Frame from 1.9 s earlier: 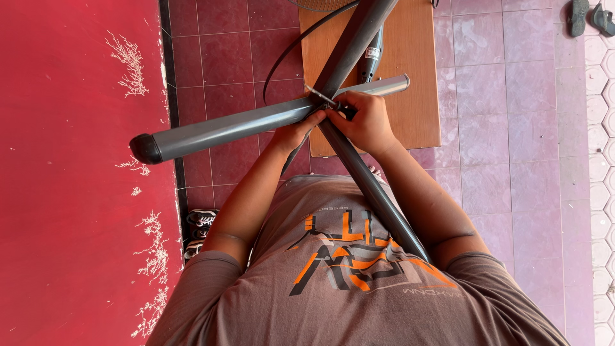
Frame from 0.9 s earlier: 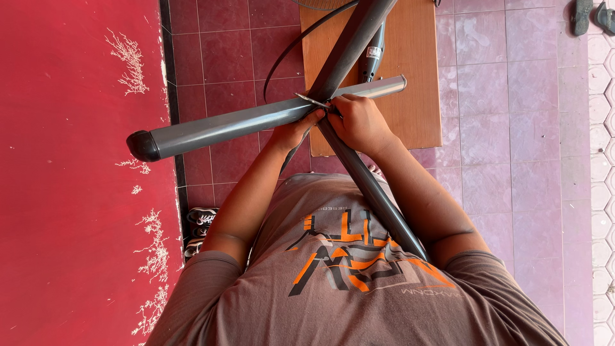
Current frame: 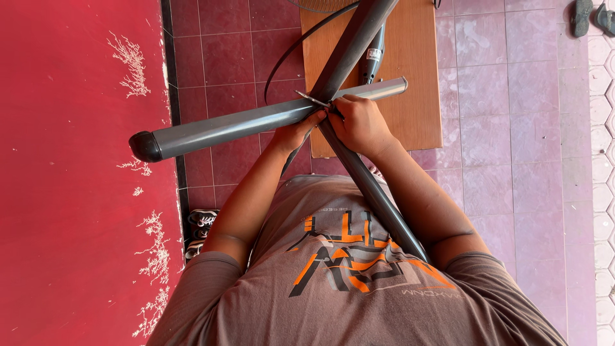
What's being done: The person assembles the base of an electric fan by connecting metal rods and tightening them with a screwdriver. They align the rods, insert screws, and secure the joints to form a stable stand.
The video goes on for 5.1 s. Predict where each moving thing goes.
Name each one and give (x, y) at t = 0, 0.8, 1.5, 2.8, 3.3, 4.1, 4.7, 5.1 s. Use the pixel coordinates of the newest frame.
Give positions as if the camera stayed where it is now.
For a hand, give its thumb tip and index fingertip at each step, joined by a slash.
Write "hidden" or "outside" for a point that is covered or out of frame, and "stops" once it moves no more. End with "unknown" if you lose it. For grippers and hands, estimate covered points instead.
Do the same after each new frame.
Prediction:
black-handled screwdriver: (328, 106) (330, 108) (329, 111) (331, 104) (351, 108) (361, 133) (359, 127) (363, 140)
right hand: (329, 114)/(336, 113) (330, 113)/(340, 106) (331, 116)/(335, 107) (332, 111)/(334, 108) (353, 116)/(359, 113) (364, 139)/(366, 142) (359, 128)/(360, 143) (361, 147)/(368, 151)

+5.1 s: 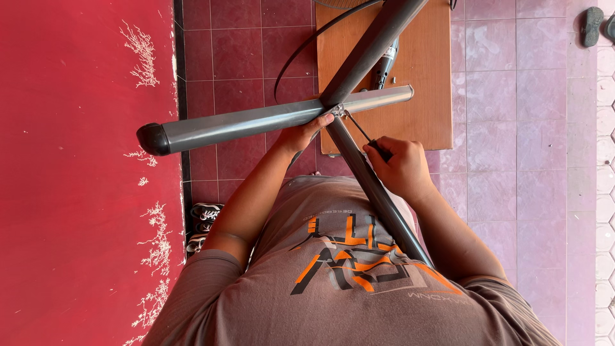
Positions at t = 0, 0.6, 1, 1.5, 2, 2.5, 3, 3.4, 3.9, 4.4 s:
grey metal fan stand with cross base: (332, 106) (331, 106) (333, 106) (333, 105) (335, 106) (337, 106) (338, 108) (344, 109) (356, 114) (356, 119)
black-handled screwdriver: (370, 141) (367, 140) (367, 140) (367, 138) (365, 138) (369, 141) (366, 141) (373, 140) (383, 144) (391, 149)
left hand: (329, 117)/(333, 106) (330, 117)/(333, 108) (331, 116)/(333, 108) (331, 115)/(335, 99) (334, 116)/(338, 103) (337, 117)/(340, 105) (338, 118)/(340, 114) (343, 120)/(346, 112) (355, 124)/(356, 116) (357, 129)/(358, 123)
right hand: (368, 148)/(374, 153) (363, 146)/(369, 151) (363, 145)/(367, 152) (366, 144)/(382, 136) (365, 141)/(368, 146) (363, 143)/(375, 147) (368, 143)/(370, 154) (376, 141)/(375, 150) (381, 147)/(388, 148) (390, 156)/(389, 150)

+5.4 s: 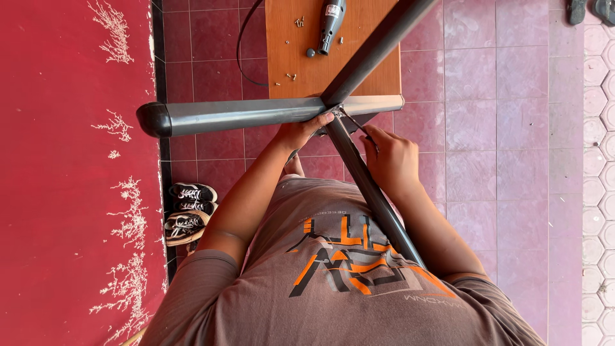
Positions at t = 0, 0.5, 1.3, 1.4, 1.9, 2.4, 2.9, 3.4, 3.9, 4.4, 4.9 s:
black-handled screwdriver: (366, 135) (362, 135) (361, 136) (365, 140) (366, 139) (363, 138) (363, 138) (364, 140) (363, 138) (362, 143) (359, 155)
right hand: (361, 137)/(363, 129) (360, 136)/(367, 142) (361, 135)/(361, 140) (354, 143)/(371, 142) (361, 141)/(373, 151) (366, 138)/(365, 149) (363, 135)/(364, 153) (357, 140)/(368, 144) (360, 142)/(369, 154) (358, 140)/(361, 158) (352, 156)/(367, 166)

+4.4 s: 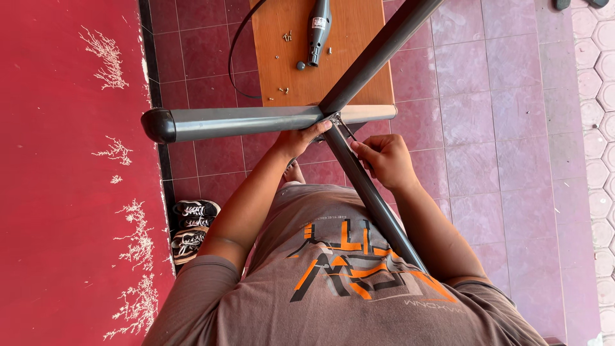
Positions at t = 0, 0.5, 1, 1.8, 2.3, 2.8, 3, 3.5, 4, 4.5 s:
grey metal fan stand with cross base: (328, 114) (326, 120) (355, 112) (344, 78) (338, 79) (333, 83) (330, 82) (335, 81) (335, 83) (353, 67)
black-handled screwdriver: (358, 146) (356, 158) (372, 159) (379, 116) (377, 109) (373, 110) (369, 108) (373, 111) (374, 111) (395, 96)
left hand: (328, 124)/(328, 118) (325, 127)/(325, 123) (352, 120)/(358, 109) (342, 91)/(346, 68) (338, 87)/(339, 63) (334, 92)/(332, 69) (331, 90)/(328, 67) (335, 90)/(334, 70) (337, 91)/(335, 70) (334, 94)/(322, 66)
right hand: (354, 143)/(359, 160) (350, 160)/(366, 168) (354, 172)/(359, 173) (368, 137)/(369, 135) (368, 129)/(366, 127) (365, 128)/(361, 130) (362, 128)/(365, 134) (367, 129)/(368, 129) (365, 130)/(370, 135) (385, 119)/(385, 114)

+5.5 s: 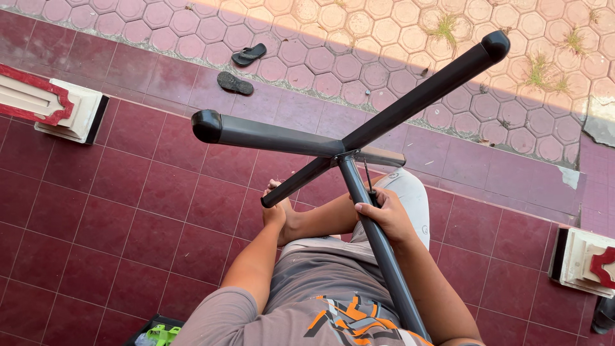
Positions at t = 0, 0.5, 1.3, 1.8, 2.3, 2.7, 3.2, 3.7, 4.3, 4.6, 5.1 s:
grey metal fan stand with cross base: (342, 151) (348, 150) (303, 180) (328, 234) (294, 266) (269, 329) outside outside (199, 332) (197, 327) (205, 321)
black-handled screwdriver: (371, 192) (376, 190) (337, 213) (347, 286) (327, 312) outside outside outside outside stops
small metal screw: hidden hidden (272, 206) (303, 252) (274, 300) outside outside outside outside outside (196, 339)
left hand: (273, 191)/(266, 185) (279, 191)/(277, 192) (274, 211)/(266, 204) (302, 256)/(304, 250) (275, 300)/(272, 295) outside outside outside outside outside (203, 338)/(197, 340)
right hand: (357, 205)/(354, 198) (361, 206)/(358, 200) (324, 229)/(326, 226) (330, 299)/(324, 283) (313, 330)/(300, 312) outside outside outside outside outside outside

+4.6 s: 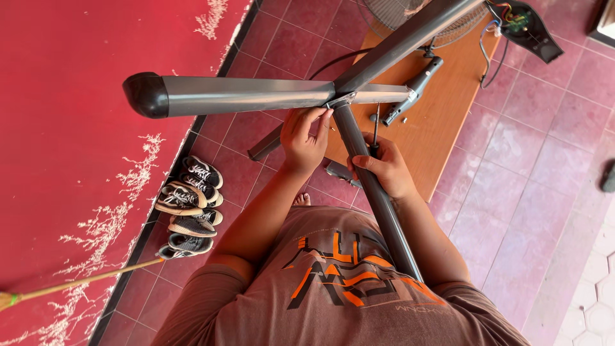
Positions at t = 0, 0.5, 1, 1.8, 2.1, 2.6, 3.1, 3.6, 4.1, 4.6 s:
grey metal fan stand with cross base: (339, 95) (346, 94) (347, 97) (351, 96) (353, 95) (357, 92) (363, 87) (364, 84) (356, 98) (353, 101)
black-handled screwdriver: (375, 142) (378, 142) (379, 143) (383, 145) (384, 144) (386, 144) (388, 142) (389, 138) (401, 137) (353, 121)
left hand: (330, 110)/(324, 108) (339, 107)/(334, 106) (339, 110)/(333, 106) (337, 112)/(344, 101) (340, 111)/(344, 101) (349, 108)/(345, 101) (343, 103)/(353, 95) (354, 95)/(302, 63) (345, 118)/(360, 83) (346, 119)/(347, 112)
right hand: (356, 159)/(350, 142) (359, 157)/(354, 139) (360, 159)/(355, 141) (362, 157)/(357, 141) (364, 158)/(359, 140) (366, 156)/(361, 139) (367, 153)/(363, 138) (368, 150)/(360, 131) (378, 130)/(385, 126) (351, 112)/(358, 109)

